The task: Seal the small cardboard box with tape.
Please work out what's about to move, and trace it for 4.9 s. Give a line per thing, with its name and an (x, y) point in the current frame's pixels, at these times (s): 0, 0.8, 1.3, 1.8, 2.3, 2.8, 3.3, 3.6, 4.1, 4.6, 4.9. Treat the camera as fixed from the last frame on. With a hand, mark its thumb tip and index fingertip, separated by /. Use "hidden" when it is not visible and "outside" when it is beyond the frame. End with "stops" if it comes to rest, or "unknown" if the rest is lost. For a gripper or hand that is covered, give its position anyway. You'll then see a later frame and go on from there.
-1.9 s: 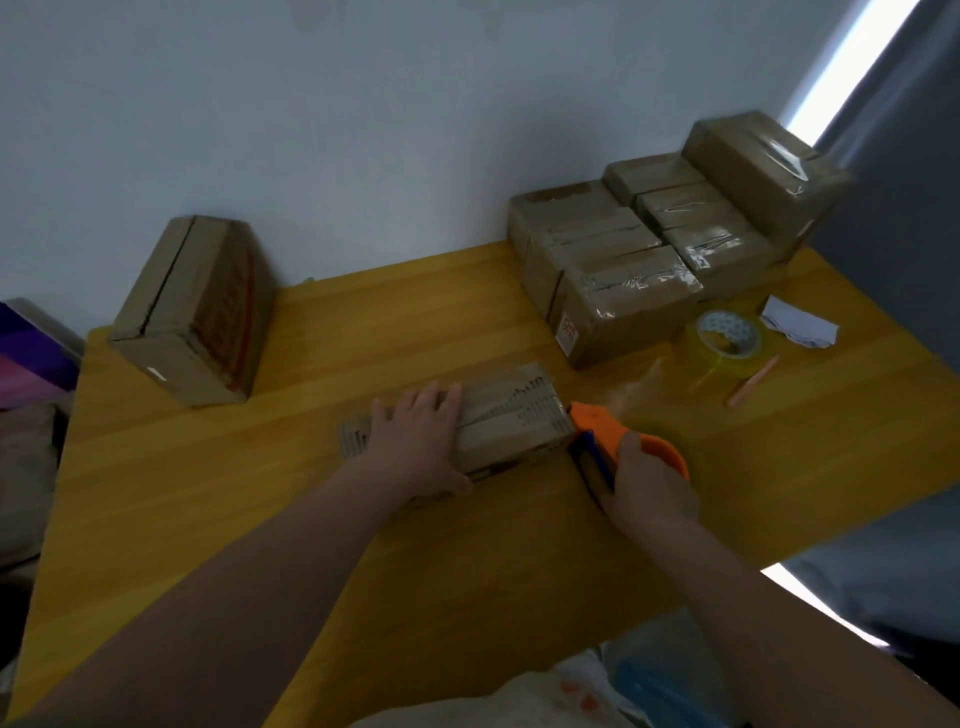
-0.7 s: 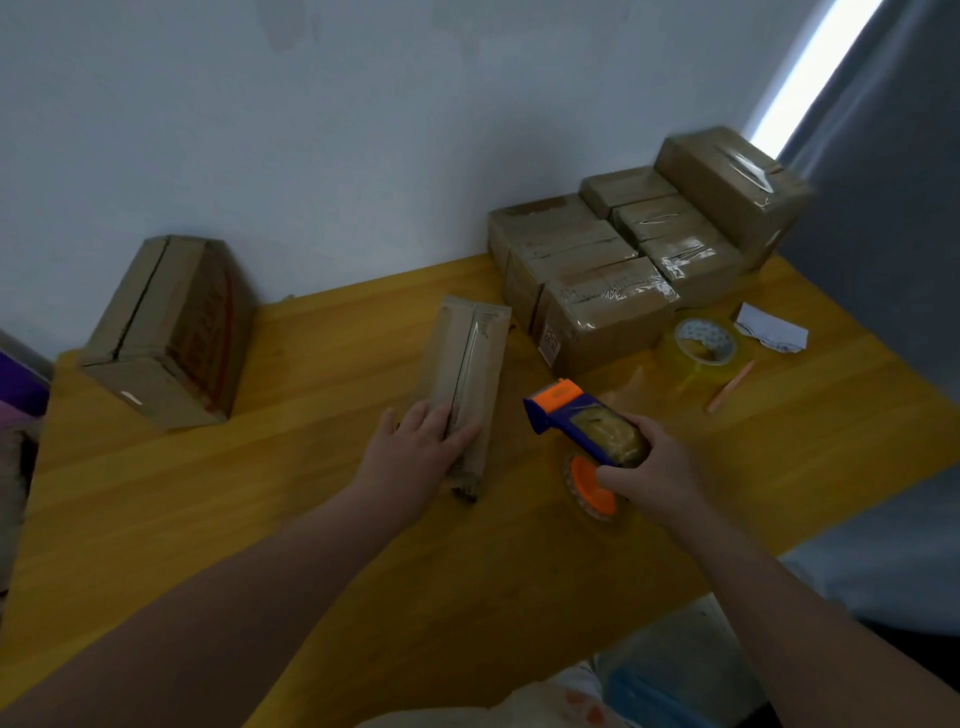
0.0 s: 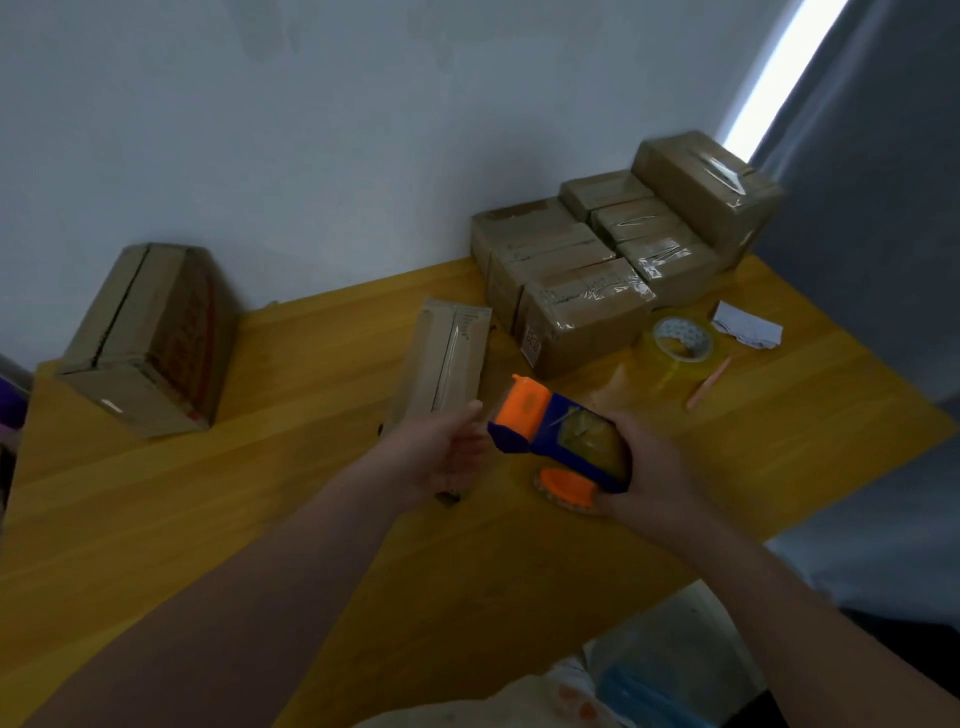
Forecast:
small cardboard box with black print: (441, 390) (441, 390) (441, 390) (441, 390) (431, 397) (421, 396) (421, 396) (420, 394) (422, 392) (420, 399) (421, 382)
orange and blue tape dispenser: (567, 443) (551, 481) (532, 484) (518, 486) (513, 490) (503, 494) (532, 502) (492, 497) (505, 509) (546, 432) (585, 458)
left hand: (481, 410)/(486, 437) (351, 433)/(349, 451) (360, 441)/(357, 477) (371, 457)/(355, 480) (375, 460)/(365, 428) (419, 529)/(429, 438) (419, 535)/(431, 436) (412, 529)/(428, 436) (395, 510)/(433, 430) (388, 517)/(420, 460) (357, 494)/(383, 465)
right hand: (562, 493)/(582, 422) (556, 523)/(546, 432) (542, 519)/(535, 440) (528, 519)/(526, 438) (523, 521)/(525, 440) (516, 527)/(512, 438) (546, 534)/(528, 456) (504, 519)/(489, 463) (507, 519)/(496, 473) (533, 451)/(562, 385) (585, 478)/(569, 416)

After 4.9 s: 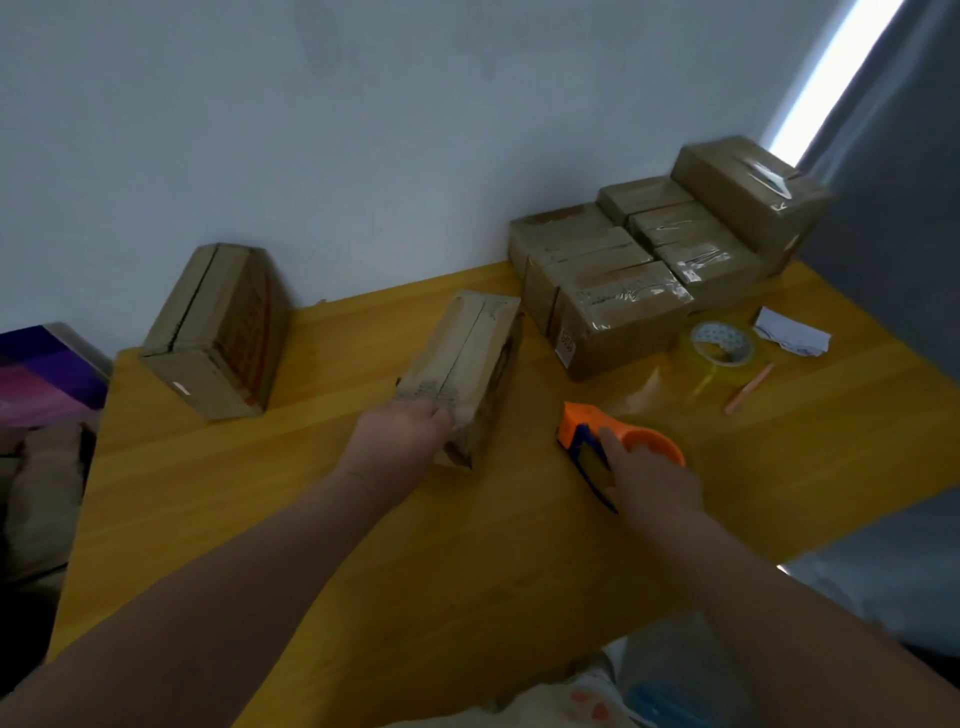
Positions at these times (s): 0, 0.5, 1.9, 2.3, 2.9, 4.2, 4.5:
small cardboard box with black print: (461, 375) (466, 458) (477, 458) (474, 466) (479, 468) stops
orange and blue tape dispenser: (618, 453) (612, 529) stops
left hand: (397, 478)/(422, 452) (483, 326)/(497, 334) (520, 483)/(512, 424) (521, 503)/(513, 454) (494, 470)/(509, 452) (492, 455)/(494, 367) (494, 459)/(482, 353)
right hand: (617, 477)/(602, 415) (524, 385)/(515, 337) (516, 434)/(511, 401) (524, 423)/(525, 422) (559, 369)/(552, 364) (492, 418)/(530, 327) (497, 422)/(505, 378)

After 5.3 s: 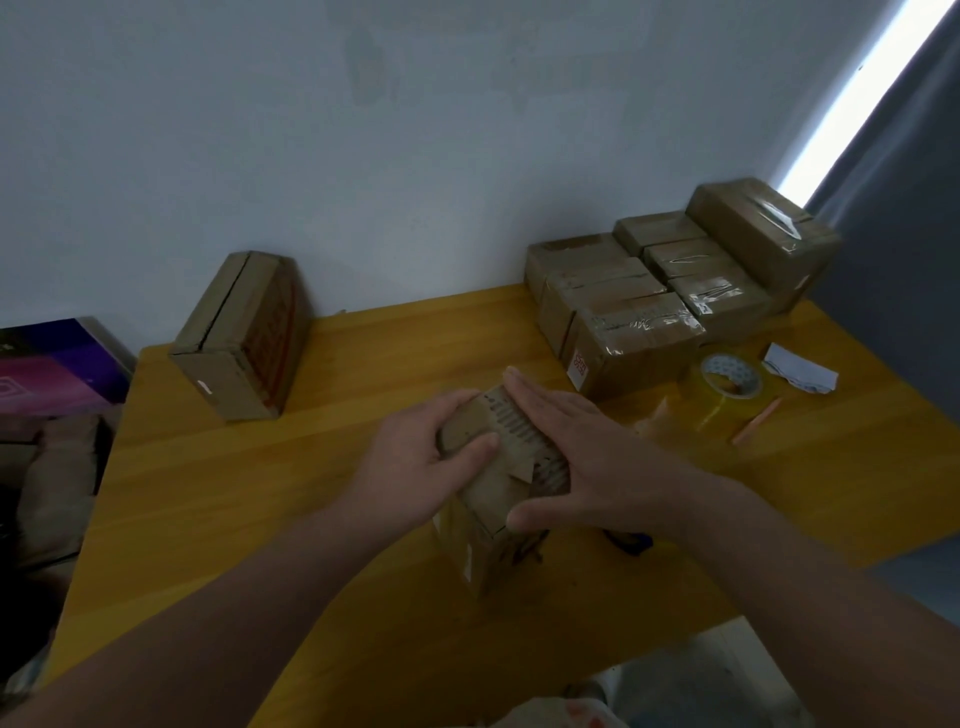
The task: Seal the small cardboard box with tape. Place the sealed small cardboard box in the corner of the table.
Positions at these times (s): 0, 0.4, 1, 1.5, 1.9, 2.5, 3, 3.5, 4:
small cardboard box with black print: (498, 483) (500, 490) (508, 491) (514, 488) (501, 412) (481, 347) (519, 309) (512, 300) (520, 310)
small cardboard box with red print: (243, 335) (243, 335) (243, 335) (243, 335) (243, 335) (243, 335) (243, 335) (229, 323) (265, 333)
left hand: (500, 433)/(499, 393) (495, 432)/(497, 387) (495, 426)/(503, 384) (571, 494)/(515, 364) (464, 358)/(435, 294) (375, 304)/(371, 284) (342, 320)/(332, 306) (302, 310)/(296, 292) (292, 333)/(240, 281)
right hand: (501, 528)/(502, 370) (515, 561)/(494, 376) (559, 522)/(553, 444) (575, 475)/(591, 459) (561, 477)/(572, 373) (523, 381)/(541, 318) (496, 332)/(542, 308) (496, 328)/(533, 307) (453, 339)/(471, 338)

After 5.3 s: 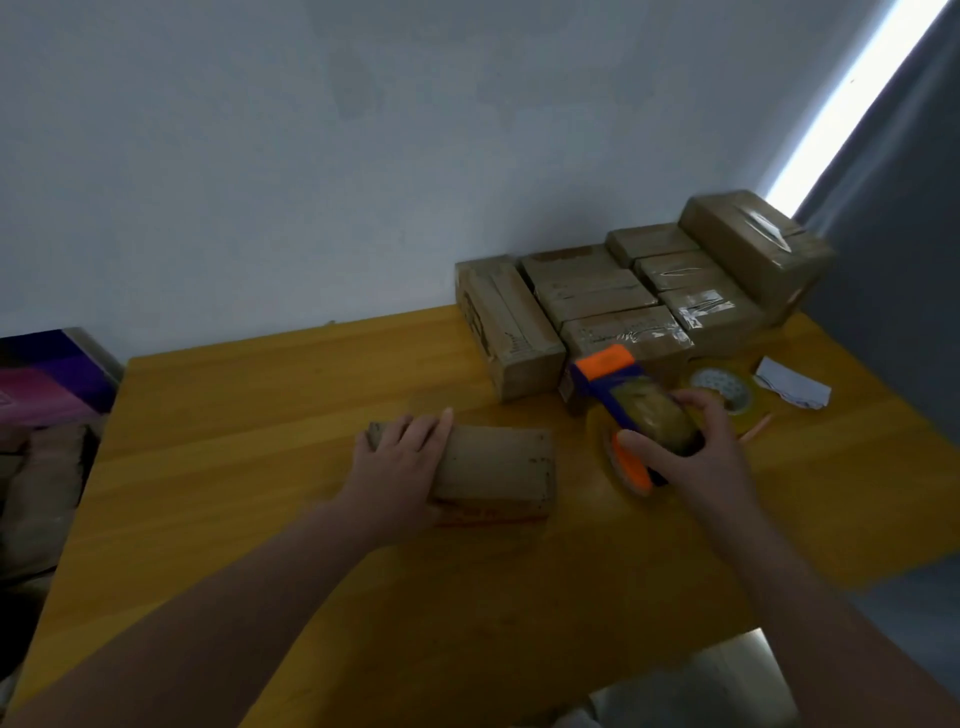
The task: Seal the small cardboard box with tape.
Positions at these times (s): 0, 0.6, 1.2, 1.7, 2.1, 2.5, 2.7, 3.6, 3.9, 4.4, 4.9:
orange and blue tape dispenser: (638, 417) (542, 438) (552, 440) (546, 459) (512, 463) (514, 457) (514, 460) (517, 457) (514, 450) (643, 496) (639, 503)
small cardboard box with red print: (462, 470) (502, 514) (498, 511) (498, 511) (498, 511) (498, 511) (498, 511) (503, 511) (505, 507) (515, 505) (514, 501)
left hand: (460, 505)/(450, 401) (497, 532)/(508, 442) (460, 403)/(469, 426) (403, 419)/(400, 430) (391, 428)/(387, 459) (406, 445)/(404, 481) (412, 453)/(409, 481) (469, 514)/(481, 426) (476, 510)/(490, 432) (480, 508)/(483, 417) (524, 533)/(508, 431)
right hand: (623, 432)/(666, 391) (545, 474)/(545, 378) (559, 479)/(563, 383) (546, 501)/(521, 402) (504, 484)/(481, 401) (502, 471)/(481, 397) (503, 473)/(483, 401) (514, 478)/(495, 403) (518, 476)/(499, 398) (646, 551)/(614, 457) (646, 548)/(622, 457)

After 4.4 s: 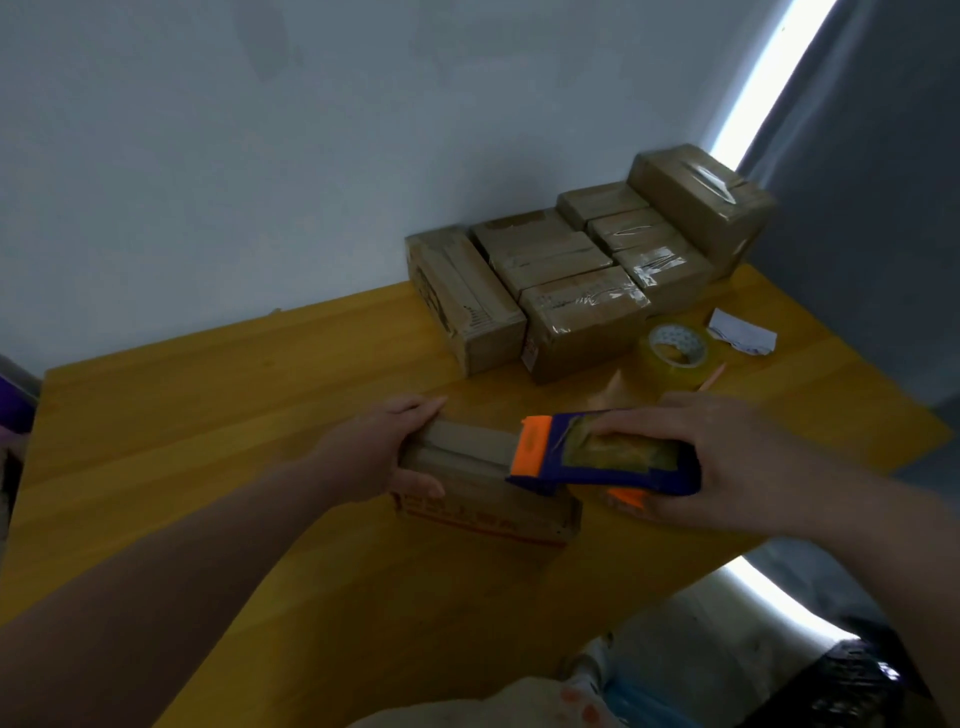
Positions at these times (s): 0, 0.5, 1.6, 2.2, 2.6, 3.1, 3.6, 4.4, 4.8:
orange and blue tape dispenser: (612, 456) (610, 462) (579, 461) (582, 470) (577, 465) (568, 487) (573, 471) (578, 462) (584, 472)
small cardboard box with red print: (487, 480) (485, 477) (429, 443) (421, 435) (410, 421) (420, 421) (426, 415) (420, 406) (443, 405)
left hand: (451, 489)/(446, 395) (498, 509)/(473, 407) (449, 485)/(464, 401) (505, 495)/(481, 428) (485, 485)/(476, 415) (494, 487)/(500, 414) (501, 465)/(508, 405) (508, 444)/(496, 406) (473, 482)/(495, 433)
right hand: (619, 511)/(581, 422) (619, 507)/(589, 421) (583, 505)/(567, 425) (595, 520)/(578, 435) (585, 522)/(574, 437) (569, 516)/(550, 447) (558, 468)/(537, 414) (568, 483)/(584, 421) (583, 504)/(610, 464)

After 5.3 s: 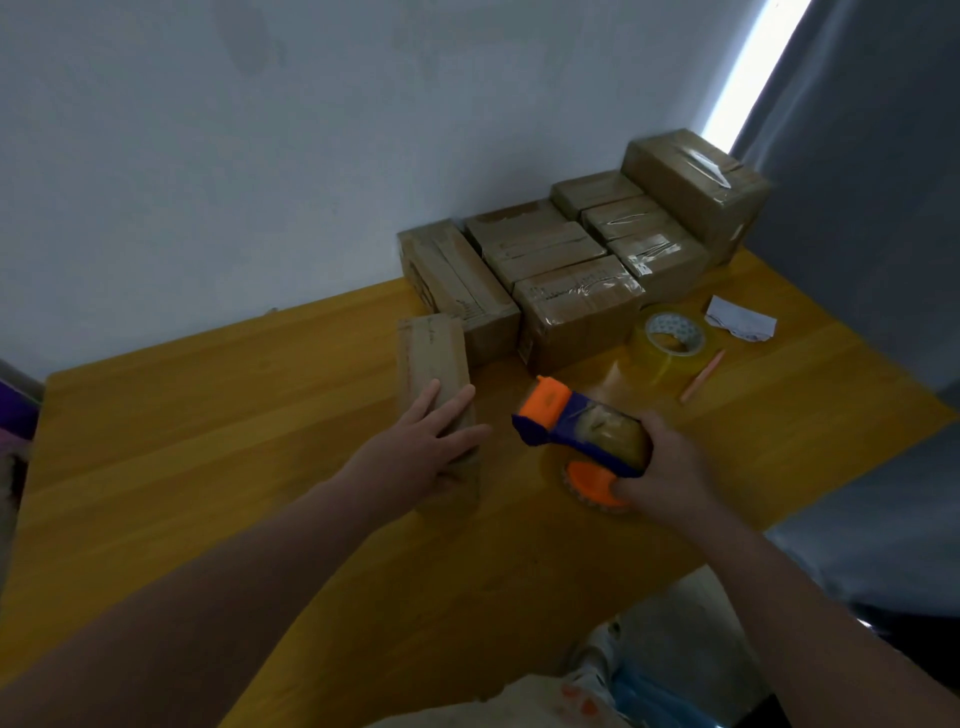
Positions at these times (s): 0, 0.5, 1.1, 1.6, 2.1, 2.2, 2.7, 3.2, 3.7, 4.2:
orange and blue tape dispenser: (588, 438) (561, 428) (545, 452) (573, 445) (543, 460) (538, 462) (522, 471) (514, 476) (547, 465) (510, 470)
small cardboard box with red print: (438, 405) (424, 409) (424, 409) (424, 409) (424, 409) (424, 409) (415, 406) stops
left hand: (455, 482)/(493, 424) (434, 383)/(429, 381) (364, 438)/(364, 451) (353, 439)/(351, 470) (371, 452)/(373, 484) (373, 454)/(376, 485) (348, 442)/(365, 427) (447, 501)/(451, 416) (444, 517)/(449, 414) (426, 512)/(444, 410)
right hand: (588, 477)/(613, 428) (567, 482)/(578, 402) (569, 508)/(550, 411) (583, 493)/(564, 399) (554, 500)/(534, 424) (550, 502)/(530, 427) (536, 505)/(520, 439) (521, 509)/(513, 439) (563, 509)/(543, 420) (527, 495)/(501, 427)

